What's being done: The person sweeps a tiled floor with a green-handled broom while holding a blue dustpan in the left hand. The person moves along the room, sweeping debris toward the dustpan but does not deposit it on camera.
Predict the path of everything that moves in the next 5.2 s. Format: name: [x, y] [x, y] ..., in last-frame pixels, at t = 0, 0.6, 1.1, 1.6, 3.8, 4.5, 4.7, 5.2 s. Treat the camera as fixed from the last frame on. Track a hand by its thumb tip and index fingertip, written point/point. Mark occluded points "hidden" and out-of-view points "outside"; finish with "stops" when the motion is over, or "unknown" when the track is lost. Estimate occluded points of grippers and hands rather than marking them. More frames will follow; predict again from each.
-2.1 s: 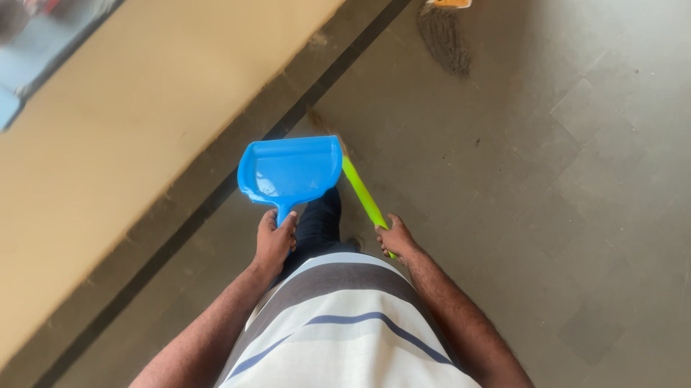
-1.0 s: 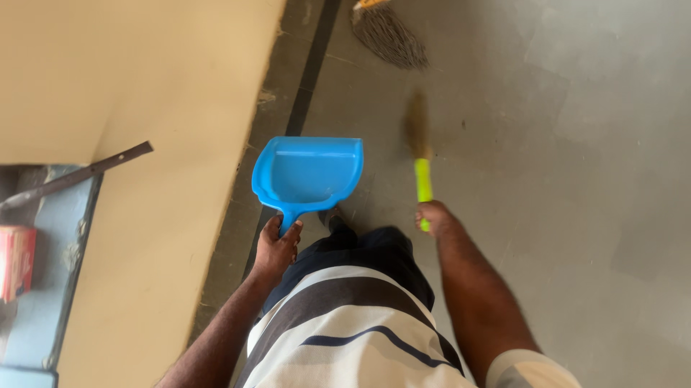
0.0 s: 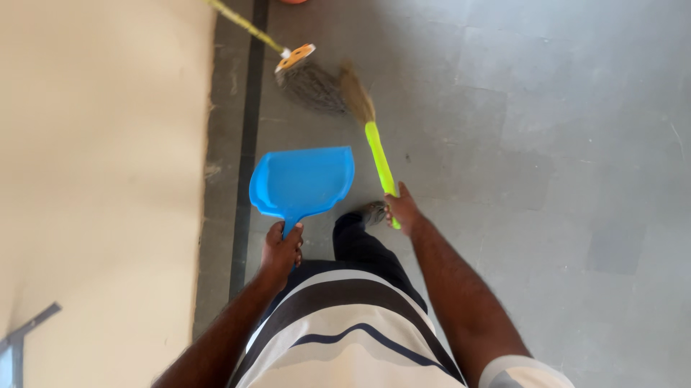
blue plastic dustpan: [301, 186] [357, 111] [401, 7] [419, 10] outside [662, 247] [596, 281] [542, 310]
green-handled grass broom: [375, 142] [458, 165] [400, 85] [500, 178] [475, 279] [454, 295] [448, 333] [405, 349]
left hand: [301, 224]/[299, 230] [349, 150]/[343, 155] [372, 45]/[363, 51] [385, 25]/[374, 27] outside [578, 244]/[567, 256] [550, 238]/[545, 249] [539, 277]/[536, 276]
right hand: [382, 192]/[399, 176] [425, 214]/[426, 216] [400, 95]/[403, 74] [466, 172]/[465, 176] [437, 280]/[439, 288] [431, 294]/[425, 287] [436, 312]/[427, 312] [408, 307]/[388, 323]

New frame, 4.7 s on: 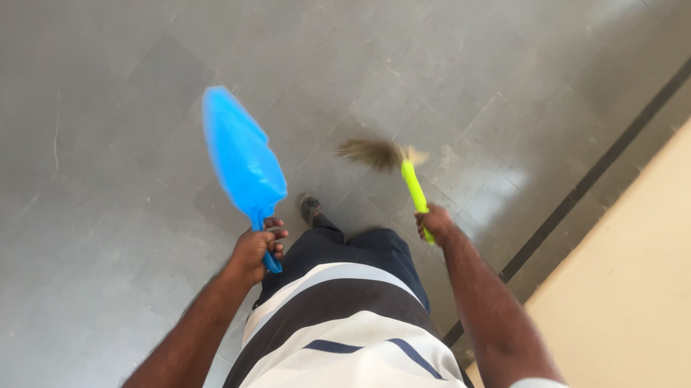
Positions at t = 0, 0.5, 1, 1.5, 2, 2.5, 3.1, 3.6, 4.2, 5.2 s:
blue plastic dustpan: [245, 164] [306, 144] [360, 94] [395, 43] [494, 7] outside [574, 49] [620, 51] [659, 8] outside
green-handled grass broom: [408, 175] [452, 176] [446, 76] [513, 180] [506, 89] [531, 190] [568, 193] [632, 202] [657, 63] outside
left hand: [273, 243]/[279, 224] [297, 192]/[296, 189] [348, 150]/[347, 141] [388, 96]/[381, 92] [475, 32]/[463, 39] [510, 3]/[499, 9] [560, 54]/[548, 56] [608, 63]/[594, 67] [642, 35]/[630, 39] outside
right hand: [409, 210]/[414, 206] [429, 224]/[452, 213] [445, 110]/[442, 108] [481, 218]/[488, 223] [500, 139]/[503, 144] [474, 206]/[486, 218] [549, 209]/[545, 218] [618, 204]/[601, 212] [636, 128]/[644, 129] outside

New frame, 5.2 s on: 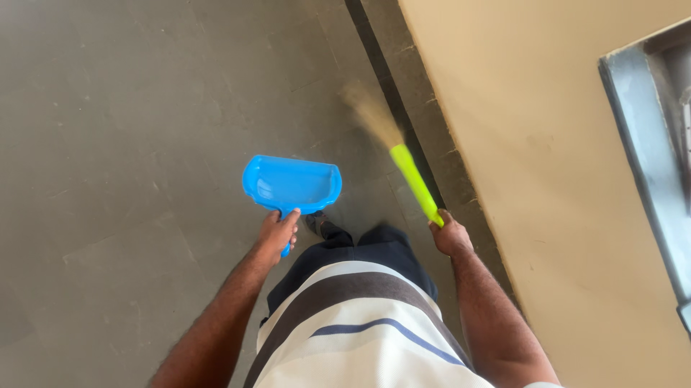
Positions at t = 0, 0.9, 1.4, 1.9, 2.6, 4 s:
blue plastic dustpan: [292, 188] [323, 132] [320, 133] [308, 144] [234, 163] [171, 151]
green-handled grass broom: [401, 156] [387, 98] [417, 5] [308, 90] [327, 28] outside
left hand: [299, 211]/[293, 219] [339, 159]/[335, 169] [343, 154]/[341, 165] [334, 160]/[337, 171] [264, 170]/[270, 179] [196, 142]/[210, 146]
right hand: [426, 219]/[439, 204] [418, 125]/[421, 121] [429, 59]/[432, 53] [362, 95]/[357, 87] [355, 54]/[363, 48] outside

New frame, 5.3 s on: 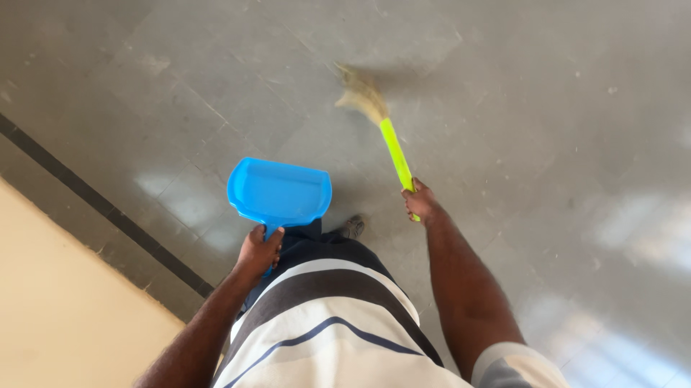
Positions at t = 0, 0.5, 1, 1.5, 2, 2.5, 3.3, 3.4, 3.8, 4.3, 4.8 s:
blue plastic dustpan: [279, 196] [211, 169] [163, 154] [164, 144] [173, 109] [189, 125] [79, 86] [61, 93] [51, 91] [2, 90] outside
green-handled grass broom: [389, 135] [342, 173] [253, 32] [278, 90] [232, 3] [250, 6] [179, 46] [167, 15] outside [42, 7] outside
left hand: [282, 230]/[277, 240] [229, 196]/[228, 207] [188, 175]/[190, 186] [195, 152]/[199, 161] [209, 114]/[217, 122] [222, 120]/[231, 126] [111, 86]/[121, 94] [95, 93]/[105, 101] [80, 88]/[91, 96] [34, 83]/[45, 89] outside
right hand: [399, 188]/[401, 186] [347, 202]/[351, 210] [284, 95]/[288, 93] [320, 85]/[328, 95] [309, 2]/outside [290, 8]/[293, 9] [214, 25]/[225, 34] [201, 7]/[213, 14] outside outside outside

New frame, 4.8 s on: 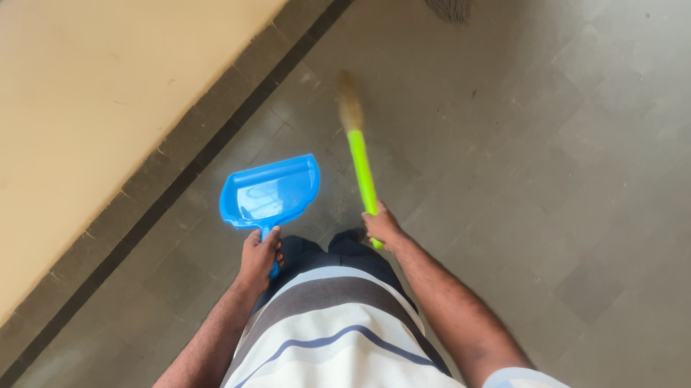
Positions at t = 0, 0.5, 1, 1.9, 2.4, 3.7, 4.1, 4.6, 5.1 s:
blue plastic dustpan: [269, 195] [275, 136] [304, 65] [305, 57] [328, 98] [268, 174] [195, 231] [187, 248] [215, 255]
green-handled grass broom: [358, 156] [415, 156] [336, 114] [458, 143] [376, 146] [429, 271] [344, 235] [307, 267] [373, 296]
left hand: [278, 229]/[274, 237] [286, 166]/[283, 175] [299, 95]/[293, 105] [305, 93]/[296, 99] [326, 138]/[319, 140] [261, 209]/[262, 217] [205, 270]/[200, 275] [197, 286]/[192, 290] [214, 285]/[210, 291]
right hand: [361, 214]/[368, 199] [404, 188]/[407, 194] [340, 125]/[347, 113] [426, 158]/[428, 162] [387, 192]/[392, 187] [405, 301]/[407, 301] [336, 296]/[358, 276] [314, 310]/[317, 299] [349, 348]/[374, 336]

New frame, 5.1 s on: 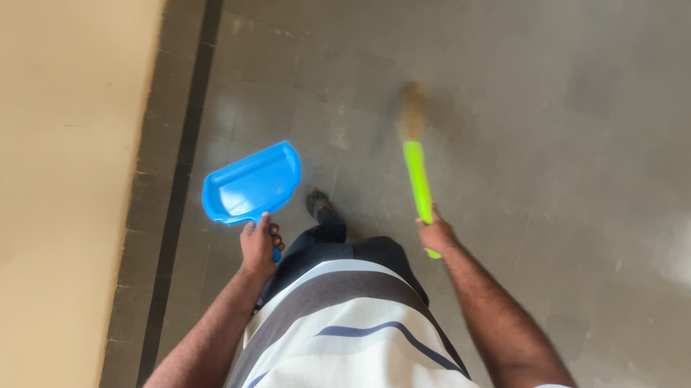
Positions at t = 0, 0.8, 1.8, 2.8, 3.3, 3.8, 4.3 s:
blue plastic dustpan: [253, 186] [315, 250] [326, 264] [259, 172] [277, 142] [265, 45] outside
green-handled grass broom: [416, 165] [491, 271] [475, 238] [428, 163] [339, 118] [430, 37] outside
left hand: [267, 215]/[267, 223] [330, 277]/[325, 283] [342, 294]/[338, 299] [288, 201]/[286, 209] [303, 165]/[301, 173] [300, 72]/[299, 84] [332, 15]/[328, 28]
right hand: [418, 220]/[434, 201] [485, 316]/[485, 311] [466, 283]/[466, 284] [436, 205]/[438, 207] [383, 158]/[387, 160] [433, 76]/[439, 86] [423, 26]/[422, 28]

